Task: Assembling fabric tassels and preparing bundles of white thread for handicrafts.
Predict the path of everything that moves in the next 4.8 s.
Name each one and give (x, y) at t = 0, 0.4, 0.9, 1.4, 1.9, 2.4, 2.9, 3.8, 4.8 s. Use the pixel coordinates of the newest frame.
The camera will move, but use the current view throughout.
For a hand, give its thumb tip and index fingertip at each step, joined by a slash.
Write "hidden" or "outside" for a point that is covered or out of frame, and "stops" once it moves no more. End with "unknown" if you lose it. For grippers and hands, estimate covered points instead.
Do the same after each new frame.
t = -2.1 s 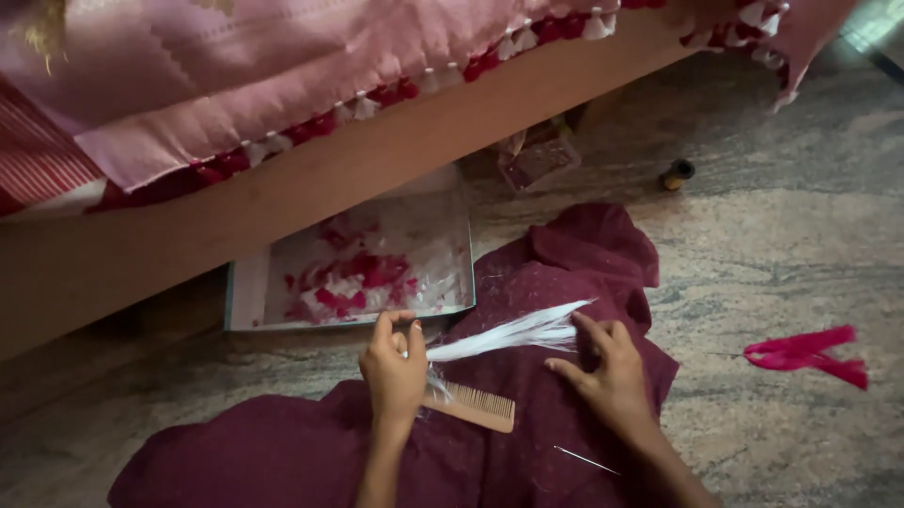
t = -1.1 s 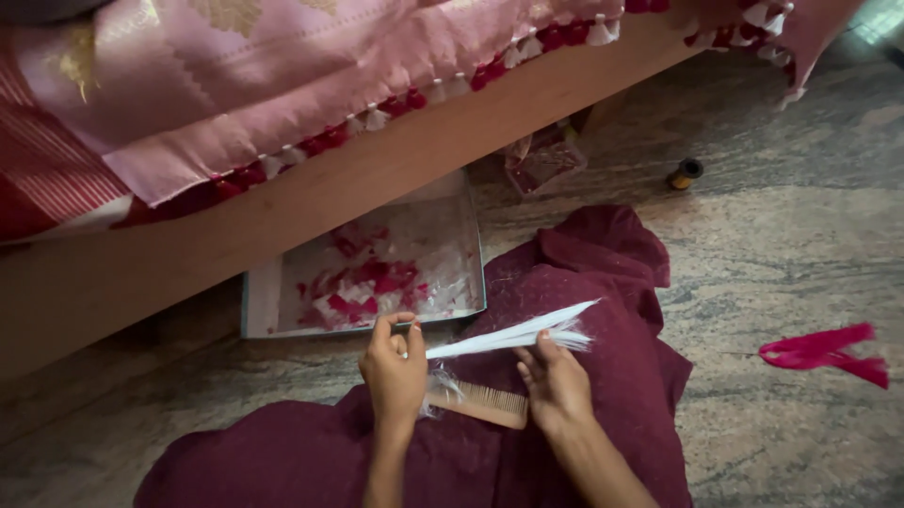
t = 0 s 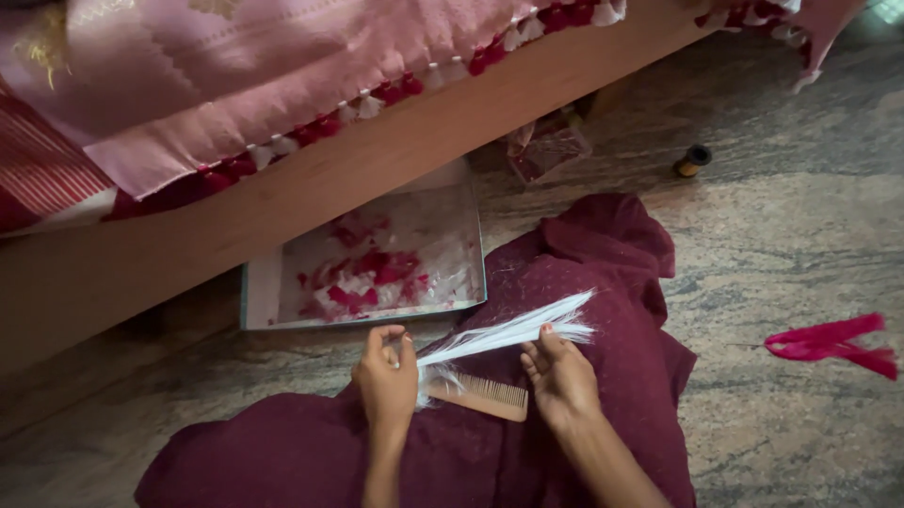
white thread bundle: (501, 334) (497, 339) (503, 335) (500, 339) (502, 338) (552, 334) (540, 333) (408, 392) (356, 469)
beige plastic comb: (479, 395) (479, 395) (479, 395) (464, 412) (564, 339) (618, 316) (677, 290) (646, 325) (581, 343)
left hand: (405, 338)/(400, 333) (399, 348)/(396, 342) (421, 349)/(418, 341) (412, 336)/(416, 333) (429, 351)/(426, 339) (491, 355)/(485, 340) (467, 360)/(462, 345) (344, 375)/(336, 359) (258, 465)/(232, 437)
right hand: (548, 328)/(535, 331) (564, 328)/(557, 326) (596, 338)/(597, 324) (502, 435)/(494, 406) (628, 386)/(605, 349) (676, 362)/(661, 349) (694, 343)/(691, 336) (656, 341)/(658, 333) (516, 432)/(507, 438)

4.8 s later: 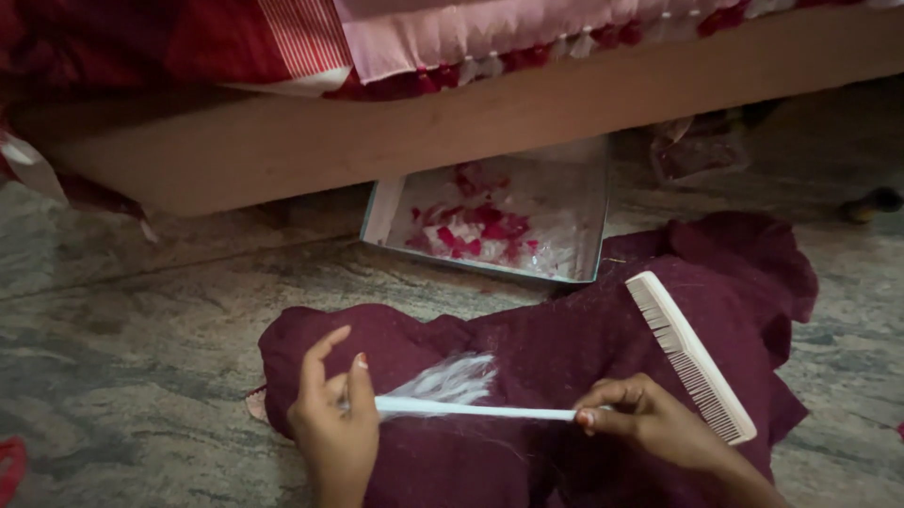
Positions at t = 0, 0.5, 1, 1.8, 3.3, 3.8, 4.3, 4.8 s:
white thread bundle: (435, 395) (472, 382) (428, 406) (398, 412) (423, 405) (425, 416) (420, 412) (421, 409)
thin metal needle: (687, 453) (687, 453) (687, 453) (687, 453) hidden (606, 414) (586, 392) (574, 383)
left hand: (363, 360)/(347, 329) (479, 372)/(473, 339) (349, 385)/(335, 363) (450, 390)/(447, 370) (560, 409)/(566, 406) (563, 407)/(571, 406) (562, 395)/(570, 390) (554, 382)/(561, 382)
right hand: (586, 419)/(575, 422) (498, 431)/(479, 406) (560, 430)/(550, 436) (549, 418)/(538, 414) (667, 441)/(650, 397) (606, 419)/(618, 427) (607, 399)/(606, 406) (593, 388)/(596, 393)

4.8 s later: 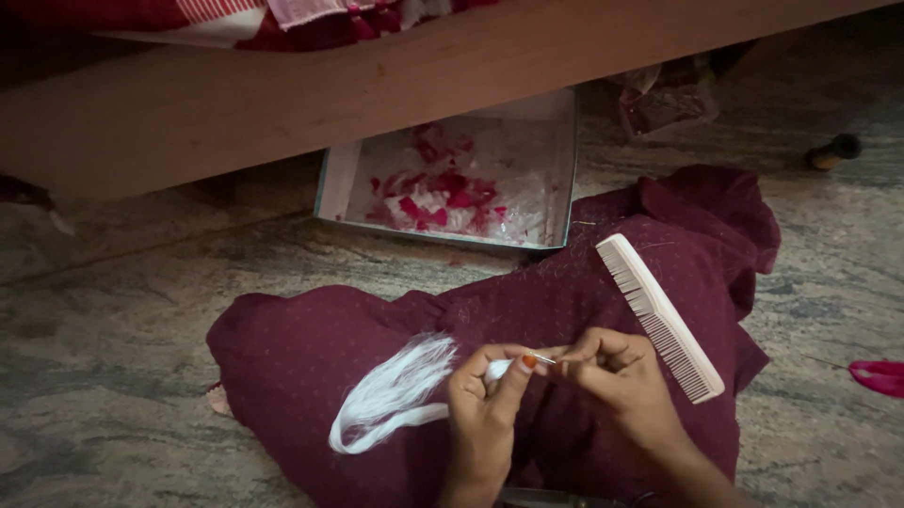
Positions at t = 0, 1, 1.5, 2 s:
left hand: (528, 359)/(536, 359) (525, 351)/(532, 356) (498, 331)/(531, 343) (518, 340)/(549, 336)
right hand: (568, 363)/(571, 368) (545, 374)/(535, 341) (559, 350)/(554, 337) (569, 349)/(557, 351)

